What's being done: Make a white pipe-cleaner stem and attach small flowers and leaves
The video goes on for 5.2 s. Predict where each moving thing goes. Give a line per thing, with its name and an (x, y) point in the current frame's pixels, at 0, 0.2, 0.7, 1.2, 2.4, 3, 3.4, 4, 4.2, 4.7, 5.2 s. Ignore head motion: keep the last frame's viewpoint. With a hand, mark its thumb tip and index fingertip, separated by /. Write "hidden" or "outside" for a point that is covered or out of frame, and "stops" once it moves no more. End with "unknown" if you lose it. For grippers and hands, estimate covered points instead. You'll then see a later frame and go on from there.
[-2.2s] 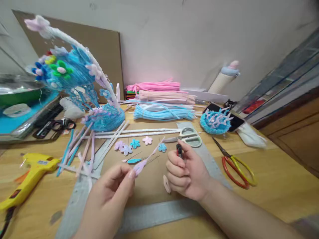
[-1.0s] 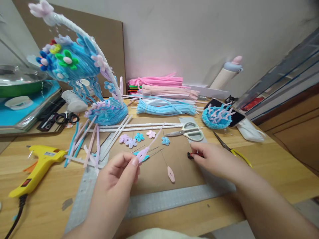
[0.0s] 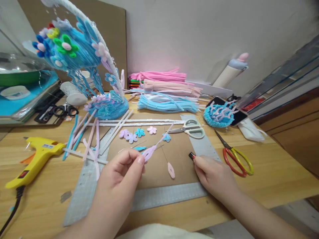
lilac pipe-cleaner leaf: (149, 153) (149, 153) (149, 152) (149, 152) (153, 155) (153, 152) (151, 152) (148, 151) (140, 150) (105, 151) (59, 135)
red and black lighter: (193, 157) (193, 157) (194, 157) (208, 164) (203, 175) (208, 176) (202, 176) (191, 172) (178, 151) (68, 126) hidden
black lighter: (45, 115) (45, 115) (45, 115) (45, 115) (45, 115) (45, 115) (45, 115) (45, 115) (45, 115) (45, 115) (38, 118)
left hand: (144, 156)/(143, 170) (144, 156)/(144, 168) (144, 155)/(144, 168) (144, 154)/(144, 166) (147, 158)/(148, 169) (148, 156)/(147, 166) (148, 154)/(146, 165) (144, 153)/(144, 164) (137, 154)/(139, 164) (95, 156)/(105, 166) (49, 143)/(59, 161)
right hand: (197, 164)/(198, 169) (197, 165)/(198, 171) (197, 163)/(199, 169) (206, 159)/(201, 161) (208, 183)/(204, 182) (207, 178)/(204, 176) (201, 165)/(195, 171) (197, 151)/(183, 171) (181, 149)/(171, 147) (65, 122)/(60, 121) (37, 124)/(33, 124)

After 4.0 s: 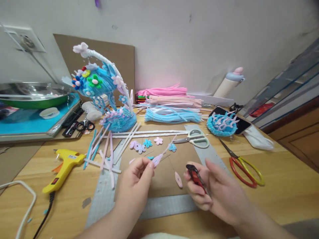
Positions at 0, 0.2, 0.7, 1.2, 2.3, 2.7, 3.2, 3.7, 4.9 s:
lilac pipe-cleaner leaf: (157, 160) (151, 159) (127, 159) (98, 148) (137, 154) (143, 150) (155, 153) (162, 161) (164, 162)
red and black lighter: (197, 179) (184, 160) (92, 139) hidden (83, 140) stops
black lighter: (71, 129) (71, 129) (71, 129) (67, 133) (147, 133) (181, 134) (183, 151) stops
left hand: (154, 162)/(154, 171) (148, 162)/(150, 171) (120, 163)/(127, 170) (93, 153)/(99, 166) (132, 158)/(134, 170) (140, 154)/(141, 163) (153, 157)/(151, 164) (159, 166)/(158, 174) (162, 168)/(159, 177)
right hand: (199, 160)/(188, 177) (185, 158)/(177, 156) (90, 136)/(87, 135) (67, 137)/(64, 138) (80, 137)/(85, 135) (181, 129)/(176, 131) (189, 140)/(179, 152) (188, 147)/(185, 153) (187, 148)/(183, 153)

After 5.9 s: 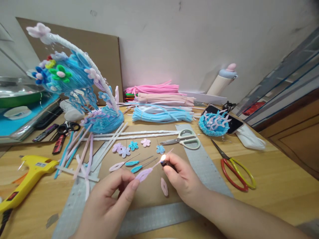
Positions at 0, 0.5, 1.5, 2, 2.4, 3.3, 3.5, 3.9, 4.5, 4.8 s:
lilac pipe-cleaner leaf: (144, 175) (143, 175) (146, 176) (146, 176) (143, 175) (147, 176) (152, 178) (153, 178) (140, 172) (142, 174)
black lighter: (165, 164) (169, 158) (166, 169) (164, 172) (163, 173) (170, 180) (171, 179) (172, 178) (174, 157) (177, 154)
left hand: (137, 181)/(136, 193) (137, 182)/(136, 193) (138, 183)/(138, 193) (139, 185)/(139, 193) (137, 183)/(137, 191) (137, 189)/(141, 183) (140, 192)/(146, 187) (149, 183)/(147, 187) (139, 177)/(132, 186) (142, 178)/(134, 187)
right hand: (162, 167)/(162, 170) (166, 160)/(165, 165) (159, 171)/(159, 174) (157, 174)/(155, 175) (158, 174)/(157, 178) (152, 185)/(151, 182) (152, 183)/(151, 182) (152, 180)/(154, 181) (168, 158)/(168, 156) (173, 156)/(175, 153)

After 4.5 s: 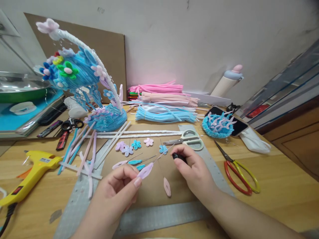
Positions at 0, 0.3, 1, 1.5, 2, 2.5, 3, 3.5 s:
lilac pipe-cleaner leaf: (146, 171) (147, 173) (148, 174) (150, 175) (151, 175) (150, 175) (148, 173) (141, 168)
black lighter: (179, 157) (182, 155) (178, 158) (171, 168) (170, 171) (171, 172) (171, 170) (208, 139)
left hand: (145, 176)/(137, 185) (147, 178)/(139, 186) (149, 177)/(140, 186) (150, 179)/(142, 189) (150, 178)/(142, 189) (150, 178)/(141, 188) (146, 176)/(140, 186) (138, 177)/(134, 182)
right hand: (173, 158)/(173, 156) (178, 156)/(180, 154) (172, 159)/(176, 156) (164, 171)/(169, 167) (163, 173)/(167, 169) (162, 172)/(167, 170) (164, 172)/(168, 167) (219, 130)/(207, 139)

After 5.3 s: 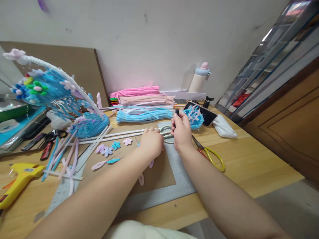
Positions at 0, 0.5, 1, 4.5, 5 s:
black lighter: hidden (179, 113) (165, 127) hidden hidden
left hand: (162, 147)/(162, 146) (168, 156)/(169, 157) (208, 214)/(199, 210) (68, 196)/(76, 181) (67, 191)/(67, 176)

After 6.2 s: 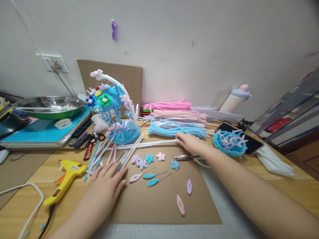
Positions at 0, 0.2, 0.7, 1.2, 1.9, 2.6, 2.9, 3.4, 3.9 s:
pair of white pipe-cleaner stems: (151, 143) (154, 140) (207, 120) (286, 118) (229, 127) (202, 131) (238, 123) (197, 151) (182, 133)
white-handled scissors: (193, 157) (193, 157) (193, 157) (193, 157) (200, 157) (208, 157) (212, 162) stops
turquoise pipe-cleaner flower: (149, 159) (149, 159) (149, 159) (149, 159) (149, 159) (149, 159) (149, 159) (149, 159) (155, 153)
lilac pipe-cleaner flower: (136, 159) (136, 159) (136, 159) (136, 159) (136, 159) (136, 159) (136, 159) (139, 157) (150, 148)
left hand: (123, 178)/(127, 170) (123, 177)/(124, 166) (123, 174)/(123, 163) outside/(220, 228) outside/(207, 198) (149, 205)/(150, 187) (149, 201)/(133, 166) (160, 188)/(138, 156) (168, 171)/(148, 146)
right hand: (178, 141)/(177, 141) (184, 135)/(179, 135) (255, 131)/(248, 127) (296, 181)/(292, 177) unknown

